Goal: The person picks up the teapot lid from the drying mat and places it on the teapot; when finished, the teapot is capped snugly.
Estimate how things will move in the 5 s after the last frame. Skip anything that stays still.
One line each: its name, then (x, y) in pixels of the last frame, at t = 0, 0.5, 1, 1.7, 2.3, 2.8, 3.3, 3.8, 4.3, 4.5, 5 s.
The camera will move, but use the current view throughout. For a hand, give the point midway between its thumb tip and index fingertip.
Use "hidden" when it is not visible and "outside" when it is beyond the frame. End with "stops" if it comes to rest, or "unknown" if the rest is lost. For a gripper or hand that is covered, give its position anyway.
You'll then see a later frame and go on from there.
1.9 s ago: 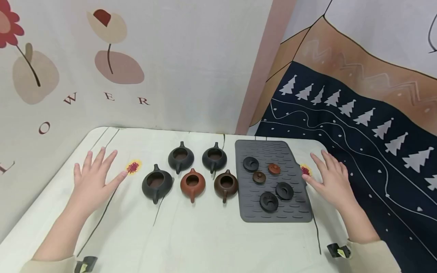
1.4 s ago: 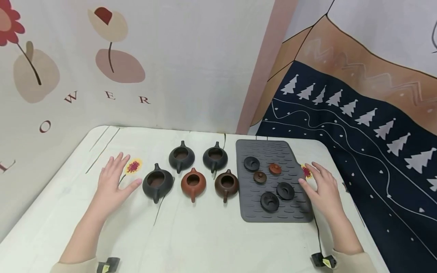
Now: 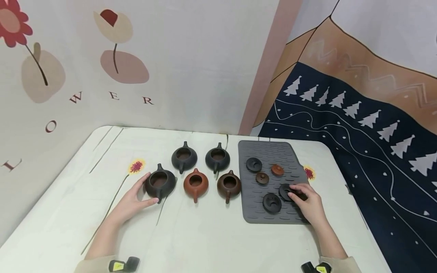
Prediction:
black teapot lid: (287, 192) (287, 192) (288, 191) (280, 190) (259, 186) (232, 184) (206, 181) (185, 175) (169, 173) (164, 172) (157, 175)
right hand: (284, 190) (284, 191) (285, 190) (277, 190) (256, 186) (228, 183) (202, 181) (181, 175) (164, 171) (159, 170) (151, 173)

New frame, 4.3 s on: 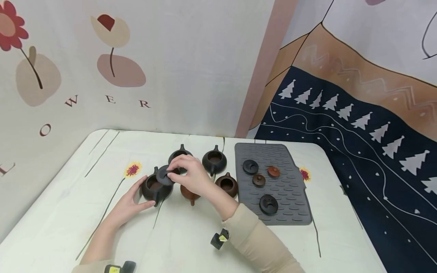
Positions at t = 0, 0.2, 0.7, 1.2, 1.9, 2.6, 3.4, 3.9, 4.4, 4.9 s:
black teapot lid: (166, 175) (161, 174) (154, 177) (153, 181) stops
right hand: (161, 174) (156, 173) (148, 175) (146, 179) (146, 180) (148, 176) (168, 178) (194, 179) (230, 172) (258, 163)

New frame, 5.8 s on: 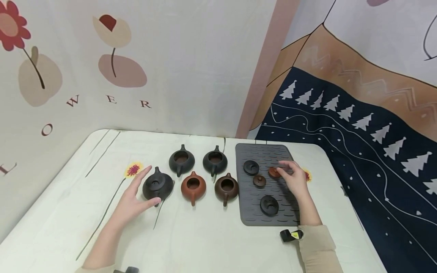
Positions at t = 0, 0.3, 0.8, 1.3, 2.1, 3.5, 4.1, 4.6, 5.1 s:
red clay teapot lid: (274, 172) (274, 172) (274, 172) (274, 172) (275, 170) (253, 170) (231, 173) (212, 174) (199, 179)
left hand: (148, 183) (160, 185) (178, 187) (184, 190) unknown
right hand: (273, 165) (273, 167) (270, 170) (270, 170) (270, 169) (249, 170) (226, 173) (206, 175) (193, 178)

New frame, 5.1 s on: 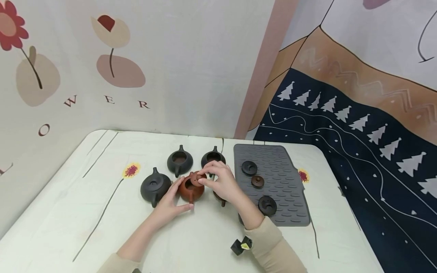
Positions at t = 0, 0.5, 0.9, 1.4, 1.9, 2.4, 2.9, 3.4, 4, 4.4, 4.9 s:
right hand: (192, 178) (184, 181) (183, 181) (183, 182) (189, 179) (208, 177) (230, 169) (246, 166) (252, 174) (252, 178) (252, 178)

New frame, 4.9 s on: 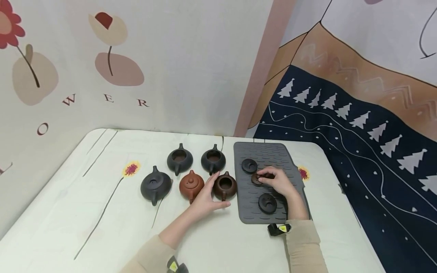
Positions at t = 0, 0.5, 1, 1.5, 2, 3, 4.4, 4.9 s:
brown teapot lid: (257, 179) (258, 179) (256, 176) (251, 175) (239, 176) (226, 182) stops
right hand: (252, 177) (252, 177) (251, 174) (245, 173) (234, 174) (221, 181) (242, 171) (254, 172)

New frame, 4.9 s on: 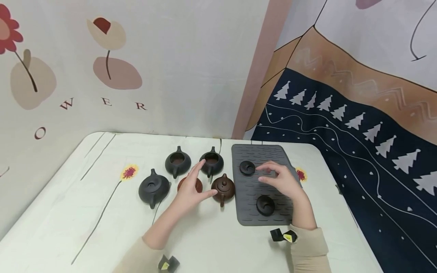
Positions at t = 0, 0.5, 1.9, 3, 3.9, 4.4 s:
black teapot lid: (266, 205) (266, 205) (266, 204) (261, 196) (239, 172) (217, 163)
left hand: (204, 175) (182, 161) (168, 160) stops
right hand: (252, 174) (256, 185) (260, 205) (256, 196) (233, 172) (211, 163)

